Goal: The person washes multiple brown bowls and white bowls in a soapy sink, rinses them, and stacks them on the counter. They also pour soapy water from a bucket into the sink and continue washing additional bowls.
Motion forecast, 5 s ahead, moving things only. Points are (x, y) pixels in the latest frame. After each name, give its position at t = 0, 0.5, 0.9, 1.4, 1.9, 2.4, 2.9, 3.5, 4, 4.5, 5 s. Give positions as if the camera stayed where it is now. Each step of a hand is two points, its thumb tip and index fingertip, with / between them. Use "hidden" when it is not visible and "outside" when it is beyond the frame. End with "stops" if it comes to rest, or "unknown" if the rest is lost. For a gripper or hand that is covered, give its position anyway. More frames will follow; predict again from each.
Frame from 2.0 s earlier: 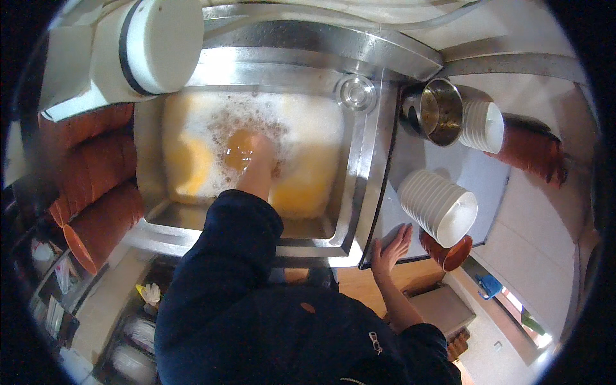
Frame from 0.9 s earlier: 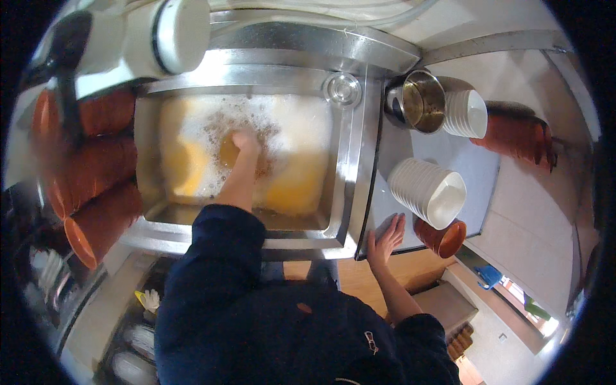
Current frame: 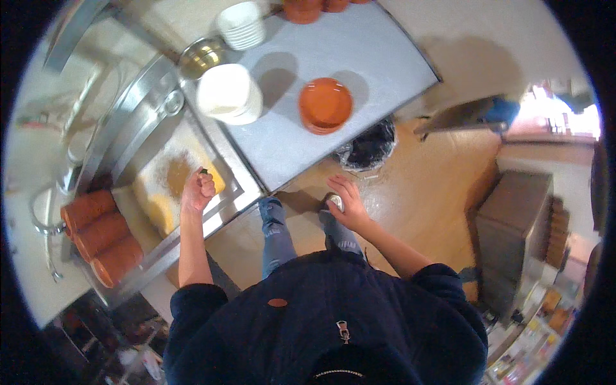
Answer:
dark food scraps: (204, 171) (392, 126) hidden hidden hidden hidden hidden hidden hidden hidden hidden
left hand: (200, 168)/(199, 179) (391, 120)/(385, 130) (369, 124)/(365, 123) (360, 132)/(363, 126) (364, 173)/(364, 168) (278, 105)/(285, 106) (187, 181)/(184, 175) (193, 173)/(194, 173) (195, 101)/(198, 104) (198, 184)/(189, 178) (216, 189)/(212, 181)
right hand: (331, 202)/(331, 182) (380, 249)/(386, 239) (359, 280)/(363, 277) (353, 279)/(355, 276) (387, 216)/(386, 208) (348, 85)/(337, 86) (366, 141)/(353, 144) (300, 178)/(297, 177) (294, 203)/(296, 203) (306, 213)/(308, 214) (314, 214)/(315, 214)

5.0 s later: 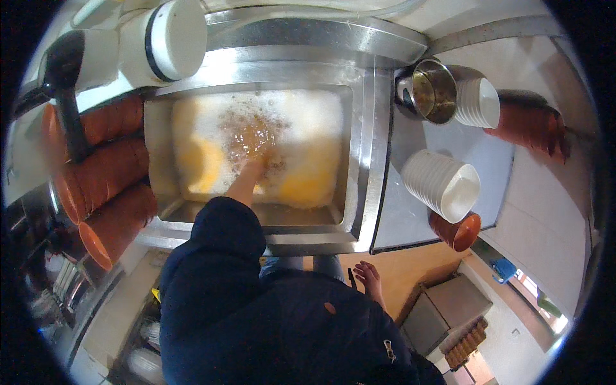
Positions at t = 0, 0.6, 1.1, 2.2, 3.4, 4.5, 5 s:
left hand: (262, 164)/(260, 151) (266, 165)/(265, 148) (272, 128)/(282, 125) (387, 213)/(402, 205) (410, 339)/(409, 337) (366, 352)/(366, 351) (350, 363)/(349, 361)
right hand: (366, 267)/(361, 263) (370, 275)/(367, 272) (371, 292)/(368, 288) (381, 317)/(380, 313) (350, 345)/(351, 344) (380, 351)/(383, 343) (400, 332)/(402, 328)

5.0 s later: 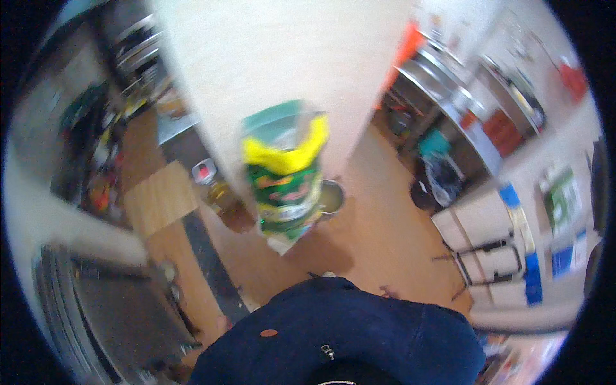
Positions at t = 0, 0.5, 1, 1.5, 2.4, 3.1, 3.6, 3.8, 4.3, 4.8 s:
short stack of white bowls: (475, 108) (475, 108) (475, 108) (475, 108) (475, 108) (472, 112) (470, 116) (469, 117) (458, 104) (458, 95)
left hand: (229, 313)/(229, 313) (306, 224)/(304, 226) (384, 135)/(384, 135) (421, 56)/(426, 64) (455, 98)/(454, 106) (452, 96)/(452, 104) (446, 100)/(447, 103) (442, 98)/(443, 102) (448, 103)/(448, 109) (429, 74)/(431, 80)
right hand: (380, 287)/(380, 291) (409, 248)/(406, 251) (439, 206)/(436, 207) (452, 130)/(449, 133) (463, 114)/(460, 112) (465, 109)/(459, 108) (480, 125)/(481, 126) (477, 122)/(475, 122) (459, 112)/(456, 109) (459, 110)/(457, 113)

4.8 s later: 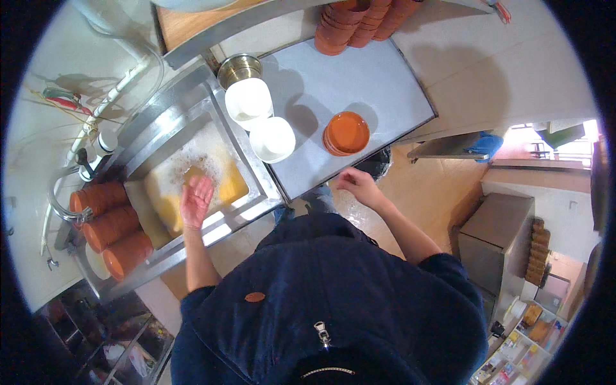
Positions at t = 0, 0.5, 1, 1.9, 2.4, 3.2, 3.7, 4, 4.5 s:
brown clay bowl: (347, 133) (349, 131) (347, 132) (301, 59) (303, 51) (303, 51) hidden hidden hidden
brown clay bowl: hidden hidden hidden (332, 147) (337, 144) (203, 139) (299, 52) (300, 51) (303, 47)
left hand: (183, 189)/(197, 178) (322, 137)/(314, 136) (323, 136)/(316, 132) (289, 74)/(281, 74) (319, 141)/(310, 133) (211, 154)/(223, 147) (287, 66)/(278, 61) (289, 62)/(277, 62) (325, 140)/(322, 134)
right hand: (339, 180)/(341, 183) (365, 142)/(358, 145) (364, 139)/(356, 141) (388, 154)/(382, 151) (367, 155)/(361, 150) (378, 149)/(369, 151) (406, 164)/(400, 164) (405, 164)/(398, 163) (388, 157)/(381, 157)

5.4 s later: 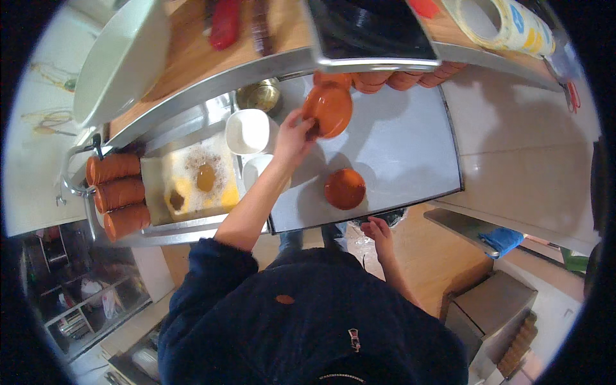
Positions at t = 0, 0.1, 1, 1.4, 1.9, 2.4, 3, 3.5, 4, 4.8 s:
brown clay bowl: (328, 109) (334, 93) (332, 81) (332, 81) (332, 81) hidden hidden hidden hidden hidden
brown clay bowl: (345, 189) (345, 189) (345, 189) (354, 192) (189, 174) (335, 84) (332, 73) (332, 73) (332, 73) hidden
brown clay bowl: hidden hidden hidden hidden (344, 187) (344, 187) (344, 187) (284, 183) (194, 157) (325, 69)
left hand: (309, 120)/(309, 110) (320, 100)/(314, 93) (337, 163)/(324, 154) (330, 189)/(333, 175) (204, 180)/(209, 182) (319, 82)/(311, 72) (340, 149)/(327, 143) (270, 183)/(277, 175) (209, 158)/(223, 150) (308, 74)/(303, 70)
right hand: (373, 223)/(369, 219) (381, 226)/(378, 223) (394, 232)/(390, 229) (382, 228)/(379, 224) (363, 229)/(361, 227) (393, 241)/(389, 238) (396, 239)/(392, 236) (378, 233)/(375, 229) (370, 232)/(367, 229) (408, 239)/(405, 235)

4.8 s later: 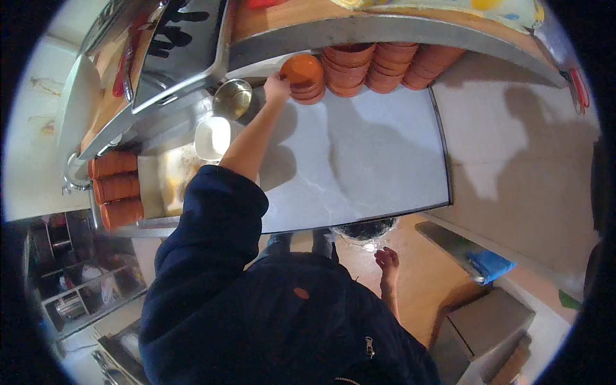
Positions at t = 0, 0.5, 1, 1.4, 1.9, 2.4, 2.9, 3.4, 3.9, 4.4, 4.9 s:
short stack of brown bowls: hidden hidden (120, 212) (120, 212) (120, 212) (121, 215) (100, 208) (125, 213) (117, 211) stops
left hand: (287, 79)/(284, 75) (303, 208)/(305, 208) (202, 291)/(205, 291) (172, 278)/(172, 277) (120, 220)/(126, 215) (122, 204)/(130, 201) (100, 206)/(106, 199) (125, 212)/(130, 201) (116, 200)/(119, 199) (124, 207)/(126, 206) (103, 193)/(104, 193)
right hand: (386, 253)/(385, 248) (358, 241)/(357, 240) (228, 244)/(234, 244) (152, 250)/(157, 246) (134, 214)/(146, 210) (127, 221)/(136, 216) (107, 210)/(114, 206) (130, 222)/(138, 216) (81, 222)/(85, 220) (57, 233)/(61, 225) (54, 232)/(56, 225)

